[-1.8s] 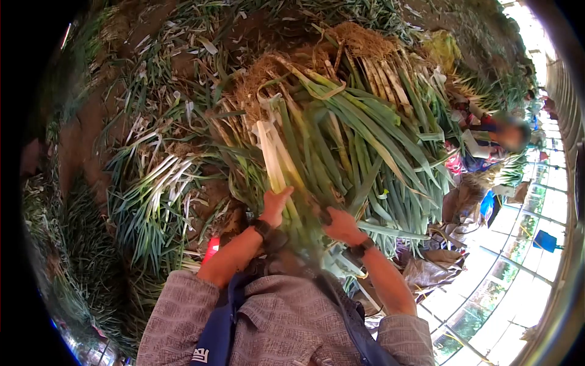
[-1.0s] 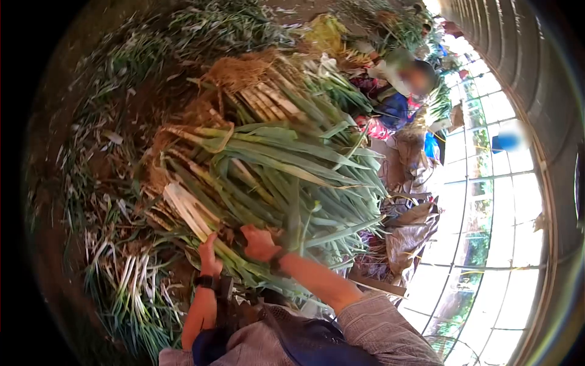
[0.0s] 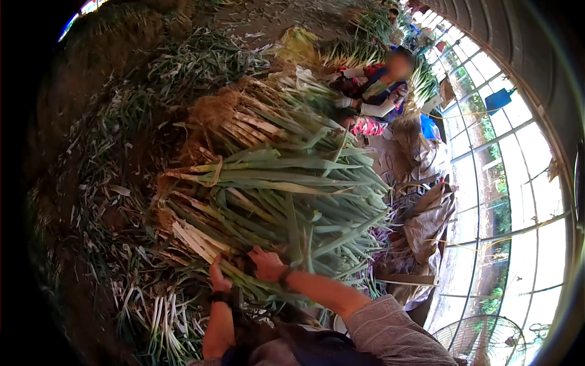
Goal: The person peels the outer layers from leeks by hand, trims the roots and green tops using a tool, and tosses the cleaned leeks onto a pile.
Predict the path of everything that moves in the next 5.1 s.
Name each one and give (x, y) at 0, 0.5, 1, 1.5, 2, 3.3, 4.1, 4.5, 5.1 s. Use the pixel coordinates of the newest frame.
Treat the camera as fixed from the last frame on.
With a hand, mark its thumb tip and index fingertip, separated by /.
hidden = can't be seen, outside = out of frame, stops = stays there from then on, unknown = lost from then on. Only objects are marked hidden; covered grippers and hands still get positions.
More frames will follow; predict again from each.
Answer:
dark-handled knife: (243, 261) (253, 254) (279, 253) (284, 276) (279, 246) (280, 249) (264, 229) (265, 253) (262, 247)
bunch of several leeks: (219, 261) (221, 248) (234, 233) (235, 234) (230, 234) (228, 240) (226, 248) (223, 243) (227, 237)
left hand: (218, 252)/(223, 250) (213, 242)/(219, 238) (219, 227)/(228, 230) (213, 218)/(225, 215) (212, 224)/(224, 232) (210, 232)/(217, 228) (196, 237)/(219, 238) (199, 236)/(208, 232) (207, 233)/(211, 228)
right hand: (257, 267)/(250, 251) (260, 263)/(259, 248) (282, 262)/(286, 252) (288, 277)/(292, 272) (282, 250)/(286, 241) (287, 260)/(285, 248) (267, 239)/(269, 230) (272, 256)/(278, 247) (269, 256)/(273, 244)

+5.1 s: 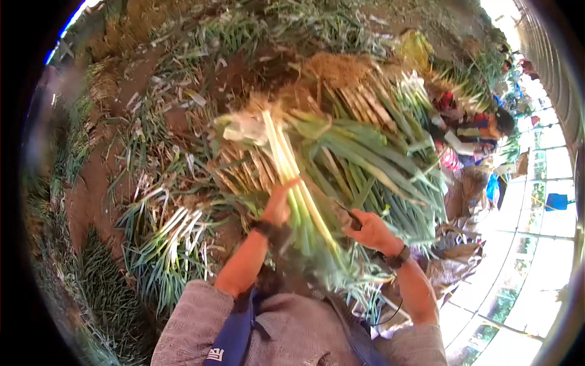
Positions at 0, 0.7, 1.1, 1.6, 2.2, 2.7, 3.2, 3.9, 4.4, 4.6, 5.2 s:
dark-handled knife: (343, 214) (353, 241) (332, 236) (298, 228) (313, 228) (325, 244) (340, 250) (339, 257) (326, 246) (325, 250) (344, 271)
bunch of several leeks: (294, 188) (96, 114) (110, 217) (176, 240) stops
small bunch of leeks: hidden hidden hidden (271, 189) (271, 189) (274, 194) (290, 213) (297, 227) (290, 219) (290, 221) (295, 227)
left hand: (294, 176)/(297, 173) (63, 85)/(69, 81) (116, 218)/(107, 212) (298, 211)/(304, 219) (278, 211)/(276, 213) (273, 187)/(270, 187) (286, 210)/(290, 212) (280, 212)/(297, 212) (282, 213)/(293, 214) (288, 215)/(293, 216) (291, 211)/(293, 216)
right hand: (346, 225)/(352, 216) (356, 258)/(365, 257) (332, 250)/(339, 250) (297, 234)/(303, 218) (315, 241)/(318, 234) (328, 257)/(328, 244) (341, 265)/(344, 255) (347, 274)/(351, 264) (336, 258)/(341, 250) (339, 266)/(343, 256) (354, 286)/(357, 277)

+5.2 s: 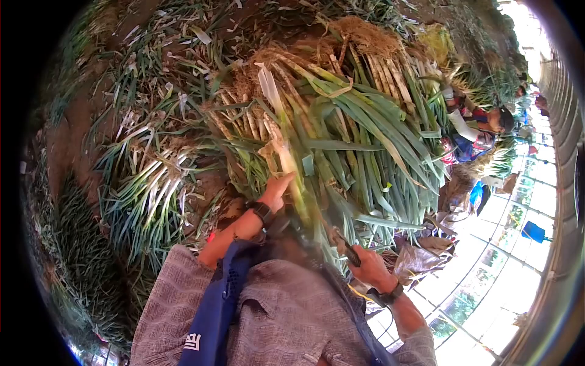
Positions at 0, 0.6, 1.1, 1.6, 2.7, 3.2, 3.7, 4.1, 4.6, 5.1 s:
dark-handled knife: (341, 242) (322, 196) (297, 156) (316, 209) (314, 220) (322, 229) (324, 226) (314, 210) (313, 211) (343, 219)
small bunch of leeks: (296, 188) (290, 187) (288, 181) (285, 184) (281, 182) (299, 186) (309, 207) (303, 207) (289, 184) (323, 217)
left hand: (294, 170)/(294, 175) (282, 170)/(284, 176) (288, 174)/(286, 177) (276, 169)/(284, 176) (280, 160)/(279, 164) (289, 168)/(294, 174) (307, 205)/(312, 207) (302, 199)/(306, 203) (288, 165)/(287, 171) (320, 210)/(325, 209)
right hand: (349, 260)/(354, 251) (326, 213)/(330, 203) (304, 168)/(308, 162) (324, 225)/(328, 216) (319, 235)/(321, 225) (327, 242)/(332, 232) (327, 239)/(331, 230) (318, 225)/(320, 215) (319, 225)/(319, 215) (349, 227)/(353, 215)

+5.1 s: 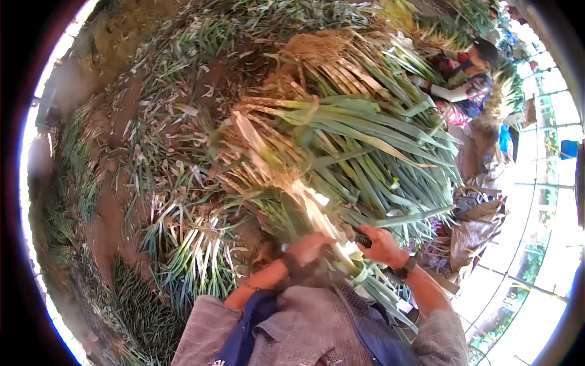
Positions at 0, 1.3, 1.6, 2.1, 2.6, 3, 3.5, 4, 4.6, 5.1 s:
dark-handled knife: (352, 233) (343, 219) (339, 225) (319, 216) (305, 219) (311, 229) (332, 227) (320, 219) (330, 173) (347, 213)
small bunch of leeks: (333, 238) (300, 204) (291, 199) (289, 208) (289, 214) (274, 207) (198, 203) (173, 236) (198, 238) (198, 238)
left hand: (329, 232)/(336, 228) (310, 222)/(315, 214) (307, 218)/(314, 211) (295, 222)/(298, 211) (283, 227)/(287, 217) (272, 208)/(275, 206) (151, 177)/(160, 177) (185, 222)/(186, 221) (295, 189)/(298, 187) (288, 147)/(283, 142)
right hand: (360, 240)/(361, 226) (352, 234)/(351, 219) (349, 237)/(347, 224) (332, 227)/(329, 215) (317, 227)/(316, 215) (323, 242)/(323, 231) (344, 239)/(343, 230) (328, 228)/(332, 218) (329, 199)/(331, 191) (347, 231)/(350, 223)

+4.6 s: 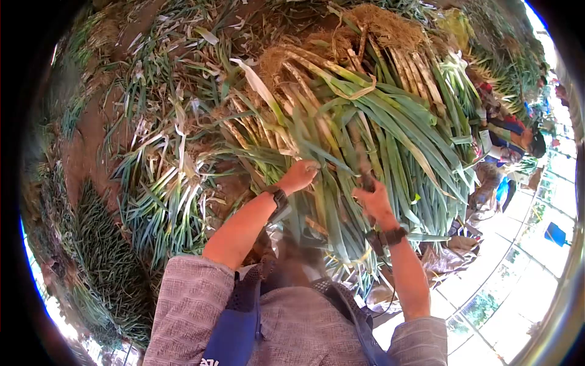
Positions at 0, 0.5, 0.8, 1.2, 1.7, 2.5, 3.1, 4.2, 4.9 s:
dark-handled knife: (364, 167) (362, 213) (361, 225) (370, 224) (380, 228) (360, 248) (354, 233) (355, 201) (315, 130)
long leek with roots: hidden (326, 141) (332, 142) (358, 155) (363, 163) (344, 236) (345, 233) (239, 178) (171, 192)
left hand: (316, 167)/(318, 166) (324, 119)/(318, 109) (325, 118)/(322, 120) (346, 130)/(343, 130) (364, 161)/(363, 164) (346, 225)/(346, 229) (347, 222)/(345, 224) (215, 138)/(229, 143) (183, 190)/(182, 196)
right hand: (354, 195)/(356, 186) (357, 232)/(360, 223) (358, 243)/(361, 234) (369, 242)/(373, 230) (377, 248)/(383, 239) (370, 262)/(373, 255) (364, 247)/(366, 241) (362, 220)/(365, 210) (317, 145)/(321, 141)

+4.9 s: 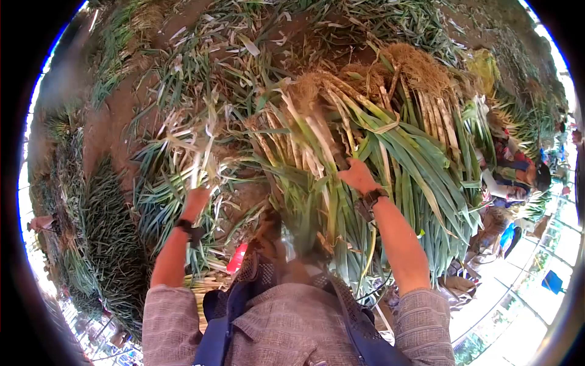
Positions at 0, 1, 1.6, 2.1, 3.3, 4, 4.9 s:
dark-handled knife: (340, 157) (364, 203) (364, 201) (364, 218) (357, 216) (362, 193) (356, 177)
long leek with roots: (196, 188) (218, 177) stops
white-stemmed leek: hidden (327, 196) (327, 196) (327, 196) (326, 190) (330, 185) (331, 170)
left hand: (206, 188)/(204, 193) (322, 140)/(321, 137) (325, 144)/(330, 147) (322, 141)/(331, 148) (332, 176)/(331, 175) (334, 160)/(337, 160) (327, 134)/(327, 137)
right hand: (340, 172)/(344, 168) (371, 221)/(375, 209) (370, 217)/(374, 206) (367, 232)/(371, 222) (363, 231)/(367, 219) (367, 204)/(370, 190) (363, 192)/(367, 182)

